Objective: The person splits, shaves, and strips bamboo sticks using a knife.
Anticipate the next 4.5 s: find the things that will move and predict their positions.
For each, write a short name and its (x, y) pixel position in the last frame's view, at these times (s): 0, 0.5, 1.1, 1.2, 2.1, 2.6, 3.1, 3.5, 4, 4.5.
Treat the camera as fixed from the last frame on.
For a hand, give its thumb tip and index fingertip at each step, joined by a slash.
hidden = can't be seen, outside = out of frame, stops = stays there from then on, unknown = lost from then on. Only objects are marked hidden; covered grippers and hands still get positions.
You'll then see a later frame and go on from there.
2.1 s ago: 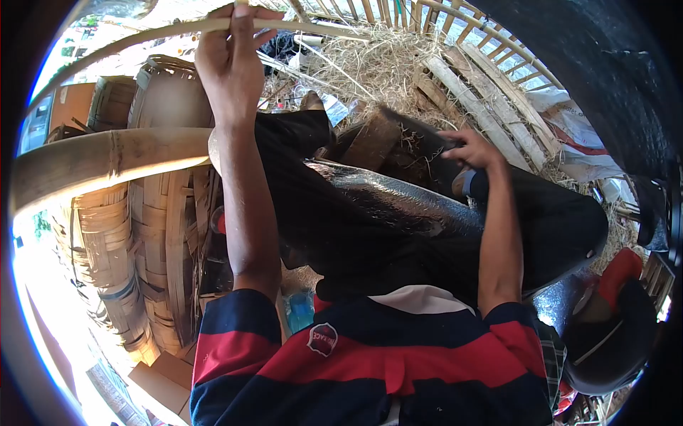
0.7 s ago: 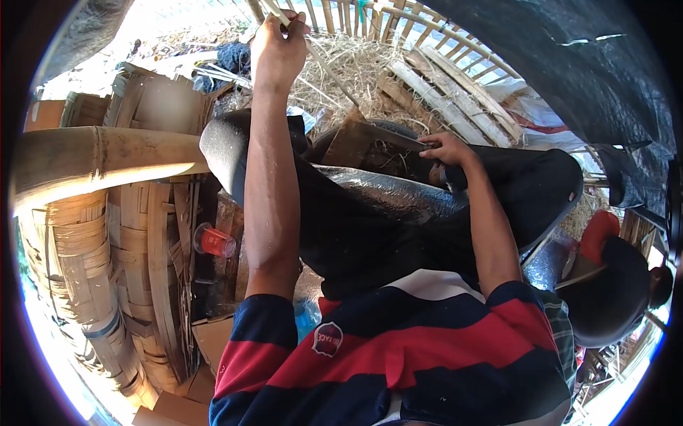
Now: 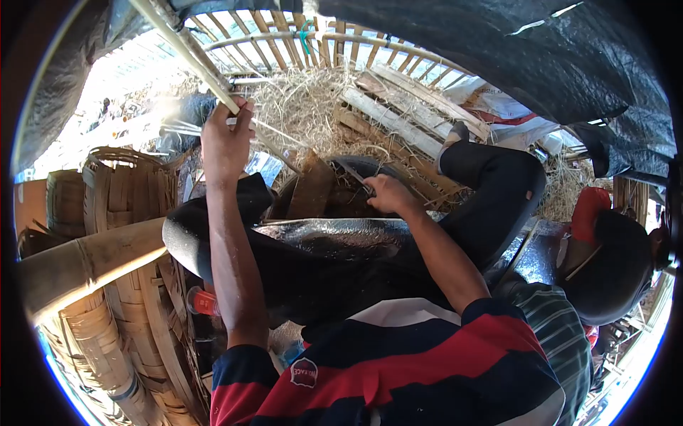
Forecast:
long thin bamboo stick: (226, 100) (231, 100) (236, 107) (246, 105) (253, 132) (199, 164) (185, 192) stops
long knife with black handle: (357, 178) (354, 187) (345, 178) (345, 176) (367, 186) (316, 179) (318, 175) (315, 174) (304, 174) (319, 174)
left hand: (250, 103)/(243, 104) (252, 114)/(248, 106) (256, 124)/(251, 120) (263, 125)/(258, 122) (278, 146)/(275, 142) (252, 159)/(245, 155) (251, 171)/(246, 175) stops
right hand: (370, 203)/(366, 183) (369, 213)/(371, 192) (358, 208)/(361, 189) (355, 204)/(356, 185) (357, 188)/(356, 173) (334, 203)/(337, 183) (342, 198)/(343, 187) (341, 199)/(342, 194) (336, 200)/(339, 194) (346, 203)/(351, 201)

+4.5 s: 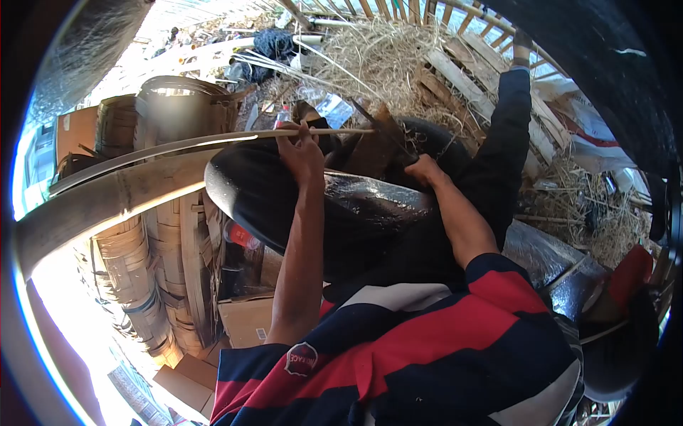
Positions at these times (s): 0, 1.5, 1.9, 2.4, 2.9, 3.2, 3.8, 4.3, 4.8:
long thin bamboo stick: (237, 136) (259, 88) (302, 57) (353, 32) (394, 44) (416, 63) (422, 76) (404, 67) (414, 76)
long knife with black handle: (386, 133) (342, 113) (381, 121) (375, 34) (375, 86) (398, 13) (400, 64) (408, 30) outside
left hand: (307, 123)/(300, 124) (323, 105)/(317, 107) (344, 91)/(343, 95) (356, 61)/(372, 70) (392, 96)/(398, 117) (412, 106)/(415, 124) (419, 112)/(420, 120) (400, 105)/(405, 125) (405, 111)/(409, 134)
right hand: (407, 169)/(413, 169) (376, 166)/(383, 168) (404, 168)/(411, 162) (465, 102)/(475, 85) (488, 87)/(476, 56) (505, 60)/(511, 43) (500, 74)/(503, 56) (501, 58)/(506, 45) (518, 28)/(521, 19)

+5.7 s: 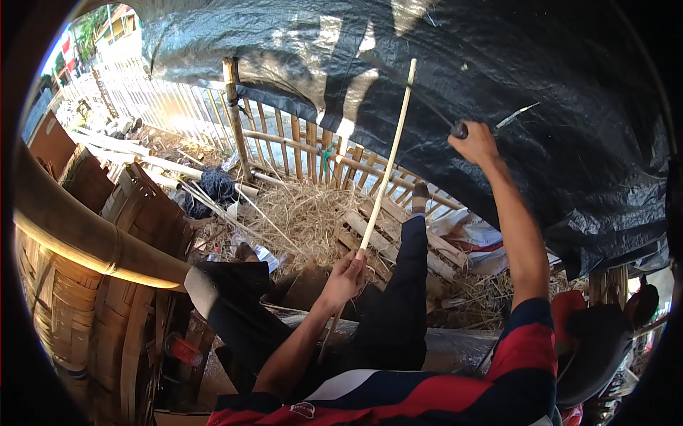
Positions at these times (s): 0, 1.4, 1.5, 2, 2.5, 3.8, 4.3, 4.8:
long thin bamboo stick: (375, 215) (309, 200) (313, 204) (316, 219) (316, 217) (334, 219) stops
long knife with black handle: (422, 98) (375, 253) (381, 252) (374, 253) (371, 257) (366, 258) (365, 260) (363, 263)
left hand: (360, 254)/(361, 269) (327, 243)/(325, 242) (330, 248)/(327, 248) (334, 262)/(331, 260) (329, 266)/(325, 264) (459, 414)/(484, 391) (325, 381)/(313, 358) (258, 372)/(227, 366)
right hand: (450, 139)/(457, 134) (371, 277)/(376, 284) (374, 276)/(378, 283) (369, 277)/(374, 283) (367, 277)/(373, 283) stops

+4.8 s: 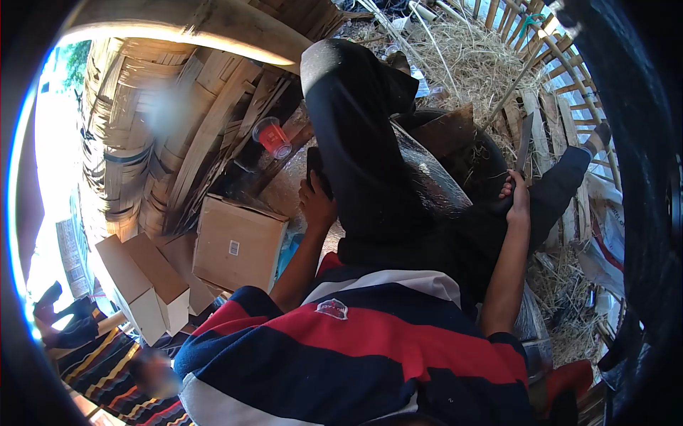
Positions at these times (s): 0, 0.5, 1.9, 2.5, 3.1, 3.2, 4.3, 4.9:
long knife with black handle: (522, 152) (518, 153) (519, 155) (527, 156) (527, 153) (527, 151) (541, 162) (527, 154)
left hand: (339, 191)/(310, 171) (334, 176)/(304, 162) (461, 231)/(463, 218) (406, 34)/(389, 18) (379, 228)/(395, 217) (398, 202)/(412, 183) (393, 118)/(396, 85) (473, 153)/(463, 143)
right hand: (511, 168)/(512, 179) (508, 167)/(509, 177) (511, 169)/(511, 177) (516, 170)/(515, 180) (514, 170)/(514, 180) (514, 169)/(514, 179) (524, 175)/(521, 185) (514, 166)/(511, 176)

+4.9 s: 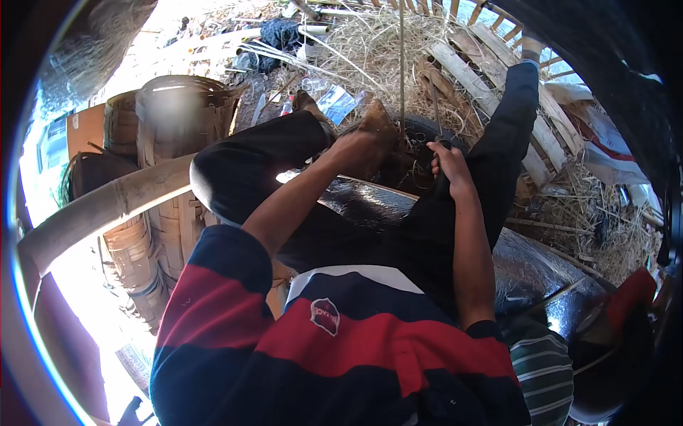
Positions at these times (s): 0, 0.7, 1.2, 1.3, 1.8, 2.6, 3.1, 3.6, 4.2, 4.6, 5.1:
long thin bamboo stick: (402, 62) (402, 62) (402, 62) (402, 62) (402, 62) (402, 62) (402, 62) (402, 43) (416, 25) outside outside
long knife with black handle: (438, 122) (438, 119) (425, 108) (423, 110) (421, 114) (432, 127) (432, 128) (440, 124) (442, 119) (453, 132) (452, 141)
left hand: (386, 156)/(378, 148) (335, 106)/(317, 108) (353, 28)/(342, 21) (355, 16)/(343, 8) (335, 130)/(316, 107) (366, 110)/(365, 104) (401, 141)/(397, 133) (412, 89)/(394, 81) (424, 24)/(414, 26) unknown
right hand: (430, 144)/(434, 154) (434, 144)/(439, 156) (423, 142)/(427, 151) (420, 141)/(425, 150) (418, 139)/(423, 149) (427, 149)/(433, 159) (427, 150)/(431, 158) (428, 147)/(434, 154) (429, 150)/(435, 158) (441, 151)/(444, 156) (440, 157)/(440, 168)

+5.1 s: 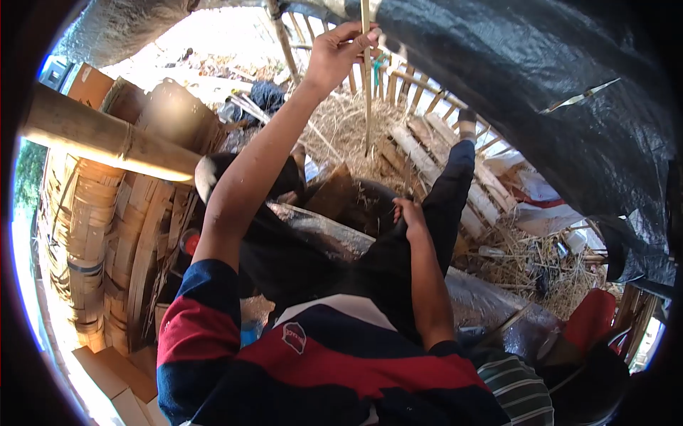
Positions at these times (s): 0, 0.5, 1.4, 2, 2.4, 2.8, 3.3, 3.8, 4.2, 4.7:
long thin bamboo stick: (367, 59) (389, 92) (427, 166) (392, 183) (394, 182) (395, 181) (414, 174) (399, 155) (414, 178) (413, 177)
long knife with black handle: (407, 186) (398, 182) (389, 172) (382, 164) (384, 160) (385, 163) (369, 154) (484, 145) (473, 116) (488, 101)
left hand: (374, 36)/(376, 29) (292, 46)/(298, 35) (438, 177)/(446, 155) (443, 367)/(452, 351) (466, 382)/(462, 368) outside/(410, 408) (419, 184)/(416, 166) (395, 164)/(391, 159) (408, 179)/(414, 167) (404, 183)/(402, 182)
right hand: (396, 199)/(396, 208) (388, 201)/(391, 206) (363, 199)/(365, 198) (372, 191)/(371, 199) (374, 190)/(372, 199) (375, 190)/(373, 197) (368, 205)/(370, 204) (449, 209)/(483, 184) (507, 191)/(533, 166) (539, 180)/(549, 152)

